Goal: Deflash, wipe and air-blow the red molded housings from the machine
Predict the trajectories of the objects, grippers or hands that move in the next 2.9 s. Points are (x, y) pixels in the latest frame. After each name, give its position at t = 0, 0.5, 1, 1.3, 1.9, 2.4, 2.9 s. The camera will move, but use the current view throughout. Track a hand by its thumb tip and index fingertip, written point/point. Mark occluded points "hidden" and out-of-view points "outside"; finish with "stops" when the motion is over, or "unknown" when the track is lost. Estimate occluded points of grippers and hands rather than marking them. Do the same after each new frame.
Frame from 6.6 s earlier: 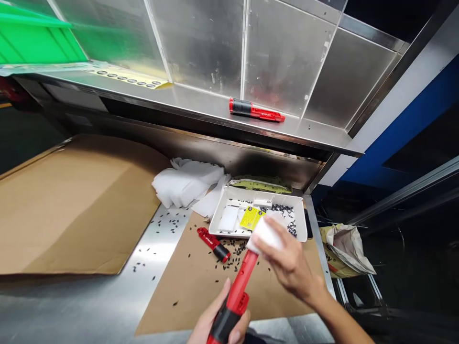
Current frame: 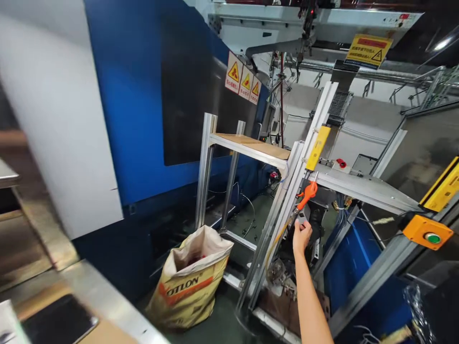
red and black molded housing: hidden hidden (223, 326) (243, 322) (233, 336) outside outside
orange air blow gun: (308, 194) (314, 189) (307, 322) (308, 306) outside outside (280, 322)
right hand: (298, 220)/(303, 218) (316, 186)/(315, 188) (319, 326)/(302, 310) (317, 312)/(318, 318) (297, 343)/(296, 340) outside (290, 332)/(289, 329)

